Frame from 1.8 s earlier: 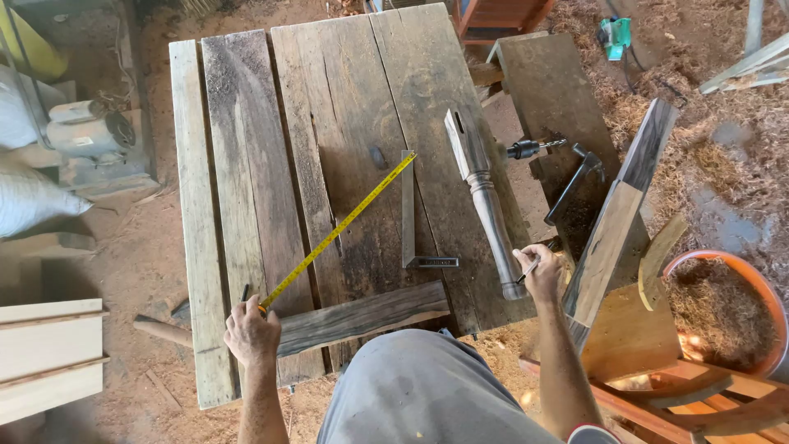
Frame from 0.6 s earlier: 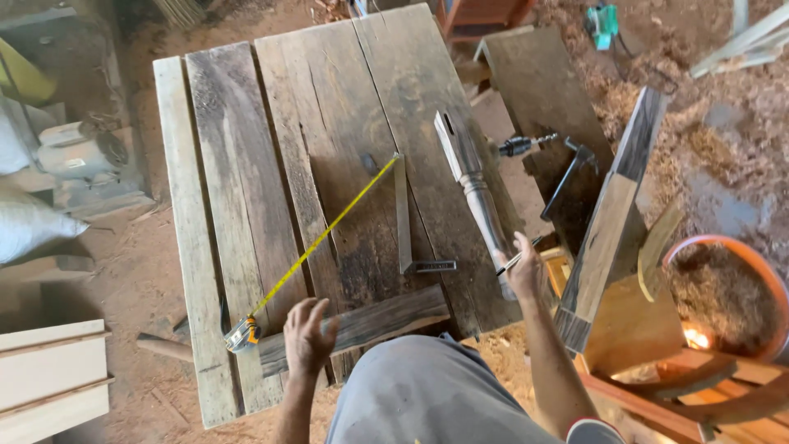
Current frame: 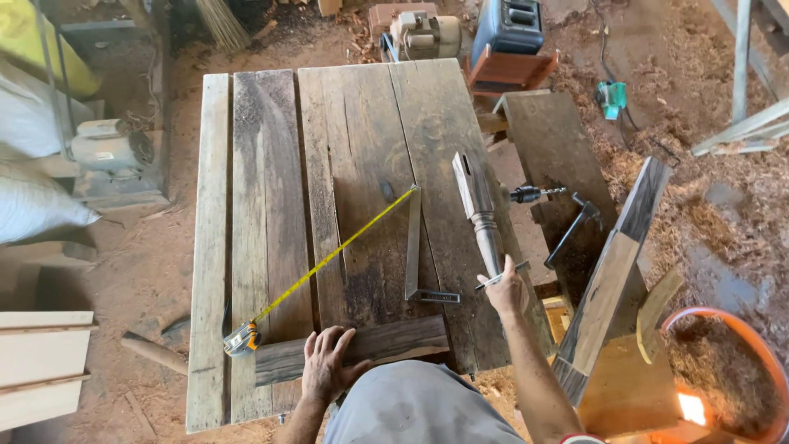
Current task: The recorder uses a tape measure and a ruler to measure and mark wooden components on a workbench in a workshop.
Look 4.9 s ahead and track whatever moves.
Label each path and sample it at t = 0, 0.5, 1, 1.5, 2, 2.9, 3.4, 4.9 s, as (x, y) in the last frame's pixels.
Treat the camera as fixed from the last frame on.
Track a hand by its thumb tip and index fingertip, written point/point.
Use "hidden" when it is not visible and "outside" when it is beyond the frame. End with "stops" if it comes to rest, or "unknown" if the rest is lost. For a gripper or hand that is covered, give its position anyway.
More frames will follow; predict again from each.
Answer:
black pen: (501, 276) (504, 283) (497, 307) (510, 355) (501, 384) (485, 346) (496, 305) (586, 315)
turned wooden leg with slot: (485, 234) (485, 240) (480, 255) (468, 244) (468, 244) (463, 262) (481, 266) (484, 255)
short dark-grained wooden board: (351, 349) (351, 349) (351, 349) (351, 349) (351, 349) (334, 357) (350, 359) (337, 329)
left hand: (367, 359)/(351, 325) (367, 363)/(351, 326) (389, 370)/(402, 365) (370, 414)/(380, 401) (339, 392)/(335, 372) (356, 365)/(353, 320) (390, 339)/(377, 313) (374, 306)/(376, 289)
right hand: (479, 276)/(510, 254) (485, 286)/(508, 270) (484, 302)/(503, 293) (501, 335)/(508, 339) (501, 362)/(504, 363) (472, 334)/(478, 322) (476, 312)/(499, 280) (566, 300)/(594, 297)

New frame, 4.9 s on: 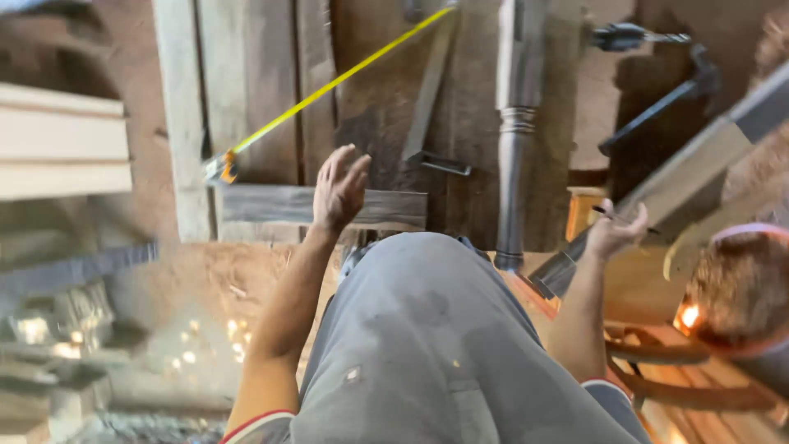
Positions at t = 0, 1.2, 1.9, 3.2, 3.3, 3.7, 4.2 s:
black pen: (620, 220) (506, 216) (521, 226) (511, 229) (515, 235) (519, 241) (501, 227)
turned wooden leg with slot: (515, 133) (503, 117) (500, 125) (482, 139) (484, 143) (496, 125) (497, 130)
left hand: (360, 175)/(364, 156) (364, 202)/(357, 182) (371, 210)/(364, 189) (367, 210)/(359, 186) (366, 206)/(358, 182) (362, 195)/(354, 172) (362, 196)/(354, 173)
right hand: (605, 197)/(642, 201) (478, 216)/(522, 190) (494, 229)/(526, 207) (483, 225)/(514, 210) (509, 217)/(522, 213) (488, 229)/(529, 210) (476, 224)/(513, 198)

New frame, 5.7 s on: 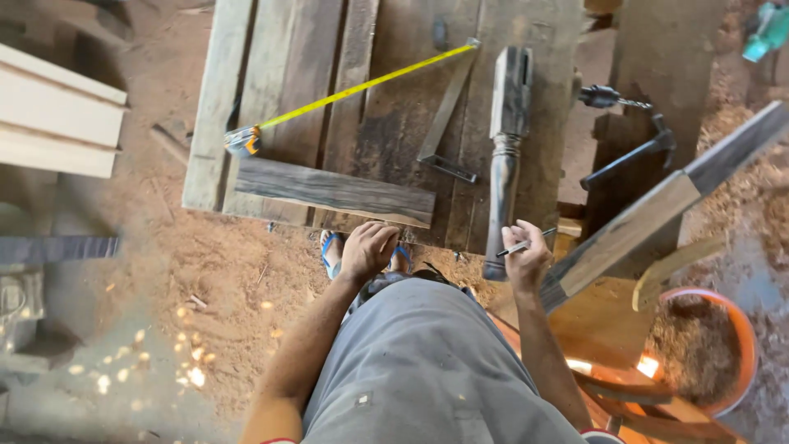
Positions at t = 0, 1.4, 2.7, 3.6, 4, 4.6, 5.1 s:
yellow tape measure: (243, 141) (245, 139) (202, 224) (209, 191) (221, 198) (234, 184) (240, 185)
black pen: (524, 243) (499, 246) (430, 223) (498, 218) (447, 191) (419, 173) (506, 176)
metal try square: (444, 115) (444, 115) (444, 115) (444, 115) (444, 115) (423, 109) (523, 85)
left hand: (397, 238)/(396, 232) (272, 140)/(253, 133) (238, 224)/(237, 220) (229, 191)/(223, 192) (230, 195)/(225, 197) (249, 176)/(243, 178) (256, 178)/(250, 179)
right hand: (506, 229)/(520, 222) (493, 216)/(491, 210) (393, 225)/(396, 225) (475, 211)/(481, 217) (444, 196)/(456, 177) (425, 181)/(430, 175) (507, 175)/(509, 163)

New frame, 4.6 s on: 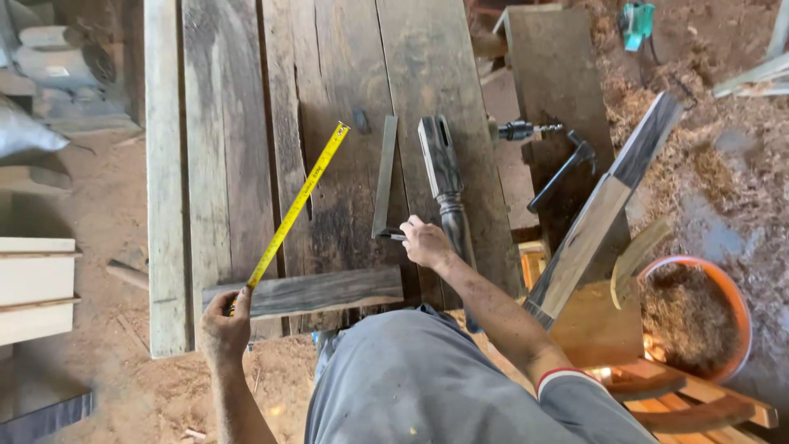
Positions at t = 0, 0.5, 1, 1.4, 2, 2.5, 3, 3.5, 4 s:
yellow tape measure: (233, 305) (242, 305) (254, 296) (252, 295) (232, 301) (223, 306) (223, 318) (180, 323) (159, 346)
black pen: (398, 237) (475, 219) (511, 261) (507, 246) (384, 294) (376, 301) (424, 231) (438, 240) (401, 263)
metal try square: (385, 185) (460, 144) (484, 211) (461, 212) stops
short dark-grained wooden board: (303, 294) (303, 294) (303, 294) (303, 294) (291, 296) (266, 296) (249, 296) stops
left hand: (244, 290)/(237, 293) (250, 289)/(245, 291) (264, 281)/(258, 284) (265, 281)/(258, 285) (243, 282)/(237, 287) (229, 291)/(225, 296) (230, 302)/(227, 308) (189, 305)/(186, 313) (162, 331)/(165, 337)
right hand: (405, 243)/(408, 235) (476, 217)/(474, 206) (518, 263)/(513, 251) (501, 250)/(501, 242) (383, 312)/(383, 261) (371, 309)/(371, 263) (413, 234)/(414, 220) (426, 241)/(434, 234) (397, 255)/(395, 251)

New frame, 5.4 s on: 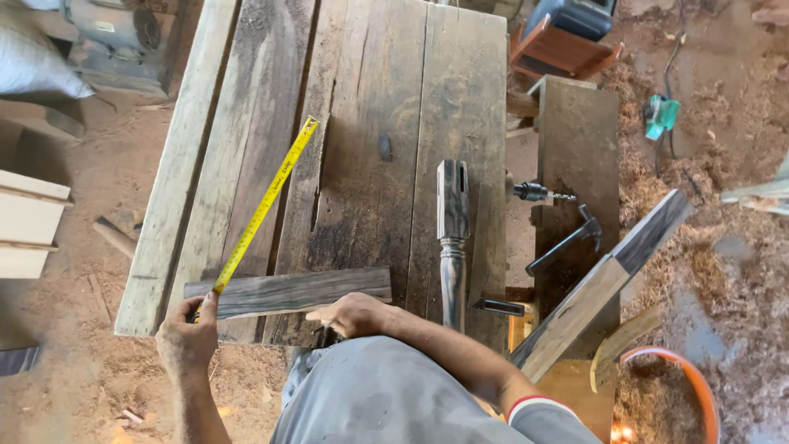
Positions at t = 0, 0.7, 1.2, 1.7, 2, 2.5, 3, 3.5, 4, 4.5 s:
yellow tape measure: (199, 313) (211, 312) (215, 304) (221, 298) (231, 292) (244, 288) (248, 280) (247, 287) (247, 290) (241, 292)
black pen: hidden (466, 253) (464, 275) (463, 284) (467, 289) (460, 306) (469, 294) (476, 284) (491, 276) (496, 278)
turned wooden leg with slot: (452, 260) (453, 264) (451, 265) (454, 275) (453, 274) (445, 288) (452, 286) (449, 287) (456, 283) (456, 283)
left hand: (210, 296)/(203, 298) (223, 296)/(217, 300) (228, 288)/(222, 291) (234, 282)/(227, 285) (245, 278)/(237, 281) (260, 277)/(251, 280) (266, 269)/(255, 270) (262, 276)/(252, 279) (261, 278)/(252, 281) (256, 277)/(245, 283)
right hand: (330, 327)/(309, 320) (455, 253)/(467, 248) (439, 284)/(470, 275) (442, 295)/(473, 284) (445, 297)/(473, 283) (435, 313)/(462, 299) (442, 301)/(469, 293) (456, 284)/(472, 288) (471, 284)/(486, 285) (473, 289)/(493, 287)

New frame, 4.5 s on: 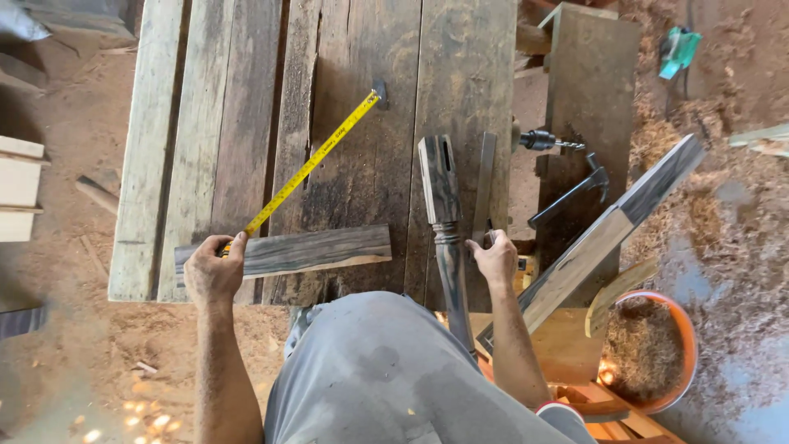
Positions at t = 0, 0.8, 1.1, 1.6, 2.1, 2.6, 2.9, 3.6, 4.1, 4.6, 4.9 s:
yellow tape measure: (226, 249) (220, 248) (213, 253) hidden hidden hidden (294, 290) (330, 337) (357, 373) (350, 335) (375, 323)
black pen: (491, 229) (488, 225) (493, 226) (541, 224) (460, 298) (382, 369) (395, 383) (422, 415) (445, 411) (506, 394) (539, 317)
metal try square: (483, 191) (482, 189) (482, 185) (528, 166) (485, 237) (381, 306) (385, 334) (366, 349) (441, 369) (604, 372) (578, 298)
left hand: (241, 234)/(230, 240) (247, 232)/(215, 232) (239, 235)/(212, 242) (267, 264)/(239, 246) (290, 257)/(282, 228) (285, 245)/(285, 195) (310, 308)/(311, 283) (381, 397)/(378, 409) (380, 392)/(369, 365) (367, 350)/(360, 330) (395, 336)/(381, 321)
right hand: (467, 241)/(487, 239) (465, 238)/(484, 237) (474, 235)/(486, 237) (509, 227)/(517, 213) (471, 297)/(467, 301) (367, 366)/(374, 356) (347, 397)/(373, 373) (398, 418)/(393, 409) (423, 416)/(422, 413) (529, 364)/(527, 370) (522, 305)/(535, 323)

